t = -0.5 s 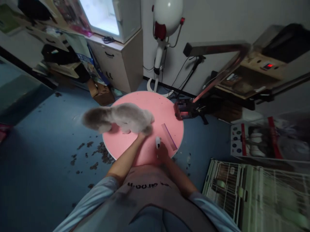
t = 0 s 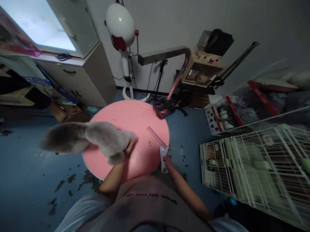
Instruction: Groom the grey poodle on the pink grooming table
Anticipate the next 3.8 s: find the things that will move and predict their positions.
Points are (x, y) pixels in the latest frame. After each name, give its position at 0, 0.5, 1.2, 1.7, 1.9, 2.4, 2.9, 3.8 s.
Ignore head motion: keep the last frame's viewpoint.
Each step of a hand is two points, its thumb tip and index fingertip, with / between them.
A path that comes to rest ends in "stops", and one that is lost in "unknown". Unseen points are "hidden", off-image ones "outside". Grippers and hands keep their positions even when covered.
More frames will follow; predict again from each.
white and black electric pet clipper: (164, 159) (169, 156) (155, 154) (148, 166) (149, 168) (150, 167) (159, 162) (160, 153)
right hand: (161, 155)/(161, 159) (166, 155)/(166, 156) (147, 160)/(148, 151) (143, 167)/(140, 160) (144, 168)/(142, 161) (146, 170)/(145, 163) (149, 166)/(151, 157) (152, 156)/(154, 149)

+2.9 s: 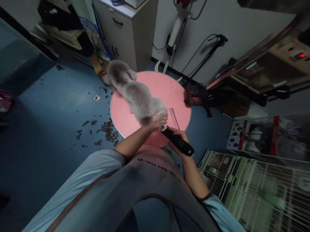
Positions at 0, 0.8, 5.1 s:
grey poodle: (136, 97) (138, 96) (148, 99)
white and black electric pet clipper: (178, 141) (180, 135) (175, 145)
left hand: (165, 113)/(162, 113) (163, 113)/(163, 115) (156, 111)/(156, 113)
right hand: (167, 140)/(172, 134) (172, 134)/(176, 130) (173, 141)/(173, 140)

